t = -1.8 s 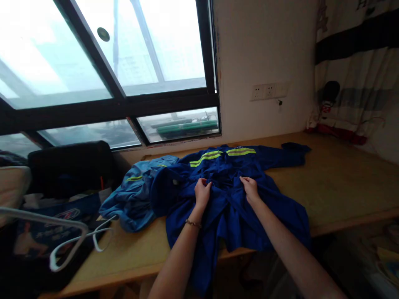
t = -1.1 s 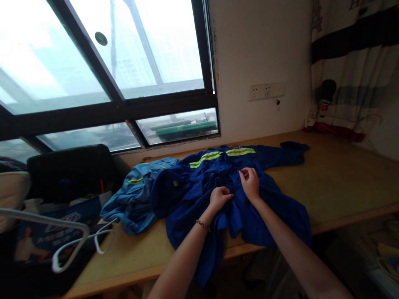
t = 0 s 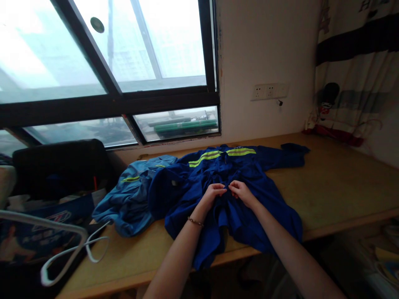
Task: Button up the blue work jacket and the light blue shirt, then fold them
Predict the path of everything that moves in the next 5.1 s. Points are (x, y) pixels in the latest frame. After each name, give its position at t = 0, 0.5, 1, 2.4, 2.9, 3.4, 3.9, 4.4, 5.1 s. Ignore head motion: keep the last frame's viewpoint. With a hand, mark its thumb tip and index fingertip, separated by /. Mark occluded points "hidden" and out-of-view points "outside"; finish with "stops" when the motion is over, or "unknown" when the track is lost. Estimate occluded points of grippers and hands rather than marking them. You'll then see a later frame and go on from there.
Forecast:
dark blue work jacket with yellow stripes: (227, 193) (229, 193) (228, 193) (231, 199) (189, 176) (142, 152) (152, 180) stops
right hand: (229, 187)/(230, 189) (232, 186)/(232, 186) (230, 185)/(229, 189) (233, 185)/(231, 187) (247, 193)/(240, 181) (269, 213)/(265, 210) (264, 210)/(260, 210) (229, 181)/(225, 193) (227, 182)/(224, 194)

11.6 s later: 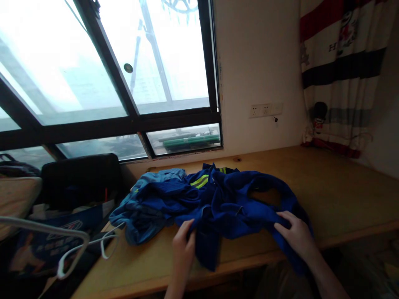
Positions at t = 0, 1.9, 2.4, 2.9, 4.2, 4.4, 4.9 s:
dark blue work jacket with yellow stripes: (228, 206) (242, 215) (245, 219) (248, 226) (239, 220) stops
left hand: (195, 228)/(198, 220) (189, 256)/(192, 251) (211, 278)/(217, 271) unknown
right hand: (277, 221)/(273, 215) (299, 231)/(292, 222) unknown

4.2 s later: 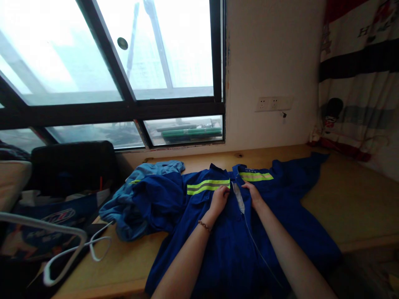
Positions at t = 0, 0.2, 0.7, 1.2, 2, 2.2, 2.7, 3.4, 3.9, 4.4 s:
left hand: (228, 194)/(231, 192) (228, 191)/(228, 189) (229, 190)/(228, 188) (229, 190)/(229, 188) (228, 191)/(226, 191) (228, 191)/(224, 189) (226, 192)/(221, 188) (226, 193)/(225, 189) (222, 184)/(226, 179) (220, 183)/(225, 177)
right hand: (242, 186)/(238, 180) (241, 187)/(236, 183) (237, 193)/(232, 190) (236, 187)/(233, 190) (231, 193)/(231, 190) (230, 193)/(230, 186) (227, 194)/(227, 185) (232, 190)/(232, 186) (237, 209)/(240, 208) (240, 198)/(233, 189)

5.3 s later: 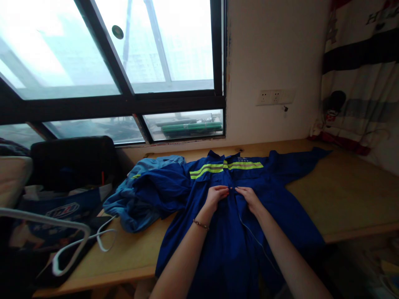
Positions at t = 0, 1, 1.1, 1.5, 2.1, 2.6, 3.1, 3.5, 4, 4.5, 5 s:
left hand: (229, 190)/(228, 188) (233, 189)/(230, 189) (233, 190)/(229, 189) (228, 190)/(225, 188) (227, 191)/(223, 187) (228, 191)/(223, 186) (229, 191)/(223, 187) (225, 186)/(227, 185) (232, 186)/(229, 181) (233, 205)/(232, 204) (232, 199)/(230, 200)
right hand: (235, 189)/(232, 188) (234, 192)/(234, 192) (233, 192)/(233, 193) (232, 193)/(230, 187) (230, 193)/(229, 186) (232, 193)/(230, 180) (232, 192)/(231, 185) (240, 205)/(242, 203) (242, 190)/(241, 188) (242, 197)/(241, 194) (238, 199)/(235, 200)

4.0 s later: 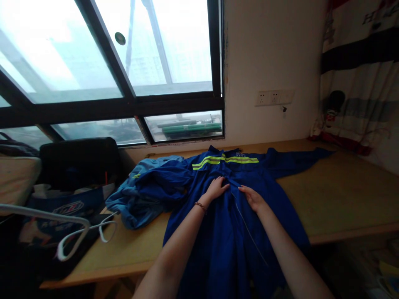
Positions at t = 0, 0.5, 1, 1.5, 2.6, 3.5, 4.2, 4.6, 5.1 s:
left hand: (228, 186)/(226, 180) (229, 204)/(228, 203) (228, 198)/(225, 199) (229, 200)/(225, 199) (228, 199)/(224, 198) (226, 197)/(221, 197) (224, 195)/(219, 194) stops
right hand: (238, 190)/(238, 187) (238, 196)/(237, 194) (233, 198)/(230, 199) (232, 199)/(230, 200) (232, 202)/(231, 202) (229, 201)/(226, 199) (228, 199)/(226, 194) stops

